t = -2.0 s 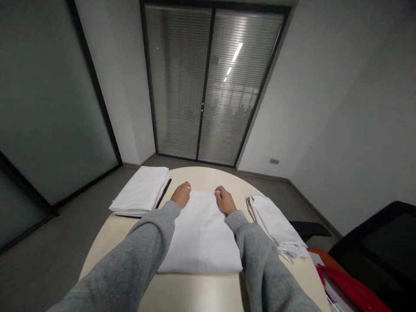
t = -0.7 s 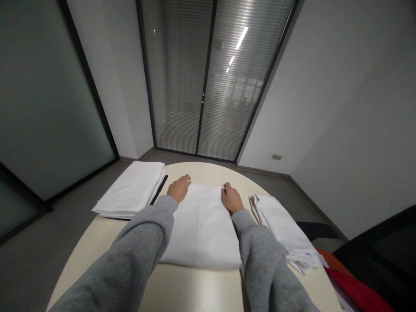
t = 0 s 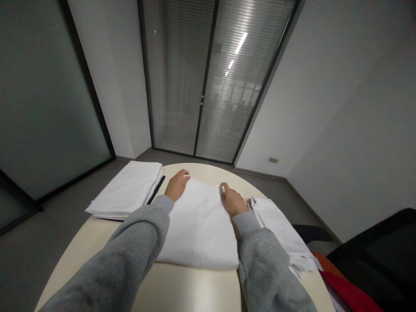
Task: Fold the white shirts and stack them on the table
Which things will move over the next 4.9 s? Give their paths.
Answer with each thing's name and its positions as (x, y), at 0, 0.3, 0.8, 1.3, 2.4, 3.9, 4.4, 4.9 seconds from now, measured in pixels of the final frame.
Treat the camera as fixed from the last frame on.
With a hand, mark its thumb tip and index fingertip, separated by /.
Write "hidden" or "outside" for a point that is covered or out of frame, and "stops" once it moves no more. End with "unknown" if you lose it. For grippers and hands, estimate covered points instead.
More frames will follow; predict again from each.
white shirt: (200, 224) (198, 225) (198, 224) (199, 228) (184, 280) (167, 296) (170, 302) (175, 304)
left hand: (188, 177)/(189, 175) (187, 183)/(189, 182) (199, 219)/(201, 202) (199, 204)/(201, 194) (187, 221)/(191, 201) unknown
right hand: (225, 195)/(221, 186) (213, 210)/(212, 193) (202, 251)/(202, 226) (206, 199)/(207, 189) (211, 238)/(215, 217) outside outside outside

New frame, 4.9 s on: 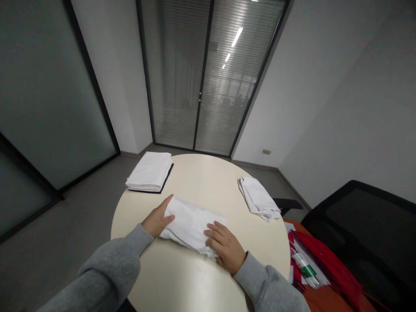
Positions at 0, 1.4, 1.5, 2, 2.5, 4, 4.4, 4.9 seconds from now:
white shirt: (192, 226) (191, 228) (191, 224) (188, 219) (190, 219) (201, 222) (204, 211) (196, 224)
left hand: (176, 214)/(173, 195) (194, 213)/(201, 203) (193, 212)/(199, 202) (192, 232)/(197, 226) (184, 229)/(193, 218) (192, 198)/(191, 194) (194, 186)/(191, 183) (171, 197)/(177, 196)
right hand: (215, 251)/(206, 246) (193, 221)/(199, 206) (192, 223)/(198, 207) (210, 233)/(208, 218) (195, 266)/(191, 246) (209, 213)/(208, 211) (222, 212)/(222, 208) (203, 264)/(196, 251)

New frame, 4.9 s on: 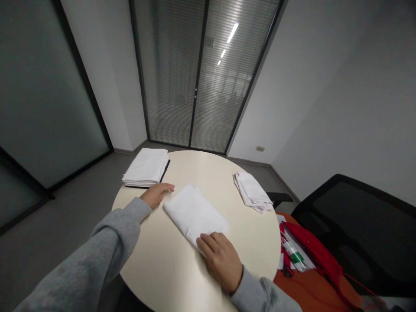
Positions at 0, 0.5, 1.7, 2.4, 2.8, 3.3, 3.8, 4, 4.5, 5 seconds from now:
white shirt: (194, 217) (195, 226) (194, 226) (194, 229) (195, 229) (191, 228) (198, 231) (202, 231) (253, 186) (249, 188)
left hand: (170, 191)/(175, 191) (201, 197)/(204, 193) (191, 201)/(190, 198) (195, 212)/(201, 199) (193, 219)/(202, 208) (174, 204)/(172, 195) (185, 201)/(188, 187) (189, 199)/(192, 185) (186, 195)/(186, 190) (187, 196)/(188, 191)
right hand: (202, 252)/(195, 241) (200, 227)/(203, 209) (211, 209)/(214, 211) (202, 224)/(204, 206) (190, 231)/(196, 210) (200, 212)/(200, 206) (205, 222)/(200, 216) (209, 221)/(203, 216) (258, 180)/(254, 175) (257, 184)/(261, 173)

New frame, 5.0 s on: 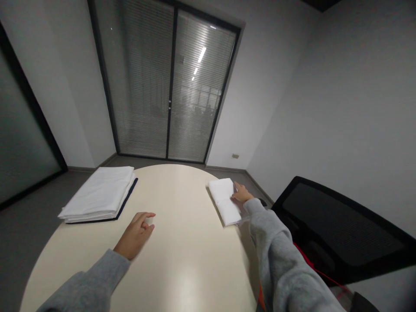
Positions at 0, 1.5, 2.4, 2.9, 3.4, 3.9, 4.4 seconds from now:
white shirt: (99, 192) (100, 190) (174, 214) (174, 217) (167, 221) (166, 232) (169, 232)
left hand: (153, 224)/(155, 217) (117, 203)/(113, 194) (154, 196)/(151, 196) (160, 230)/(163, 210) (153, 206)/(155, 204) (146, 194)/(140, 184) (156, 212)/(150, 198)
right hand: (232, 195)/(235, 183) (166, 223)/(162, 214) (191, 208)/(191, 202) (196, 222)/(194, 197) (190, 223)/(191, 200) (195, 199)/(200, 190) (184, 213)/(191, 201)

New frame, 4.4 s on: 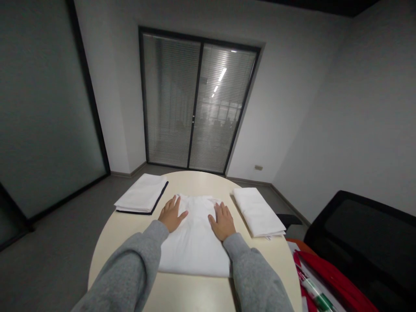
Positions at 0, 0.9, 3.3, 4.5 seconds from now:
white shirt: (196, 234) (197, 233) (196, 243) (196, 254)
left hand: (185, 212)/(180, 199) (189, 199)/(190, 195) outside/(192, 297) (186, 247)/(190, 232)
right hand: (210, 217)/(216, 206) (212, 204)/(212, 192) (199, 201)/(202, 191) (204, 250)/(203, 242)

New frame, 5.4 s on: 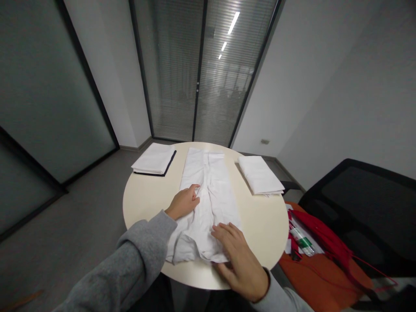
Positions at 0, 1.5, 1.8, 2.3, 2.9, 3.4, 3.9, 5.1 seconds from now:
white shirt: (205, 204) (194, 210) (192, 213) (208, 210) (206, 209) (206, 207) (206, 207) (210, 208)
right hand: (221, 263)/(210, 236) (210, 217)/(214, 214) (222, 212)/(220, 210) (263, 212)/(259, 202) (230, 193)/(233, 179) (219, 201)/(222, 189) (219, 201)/(221, 190) (284, 163)/(296, 158)

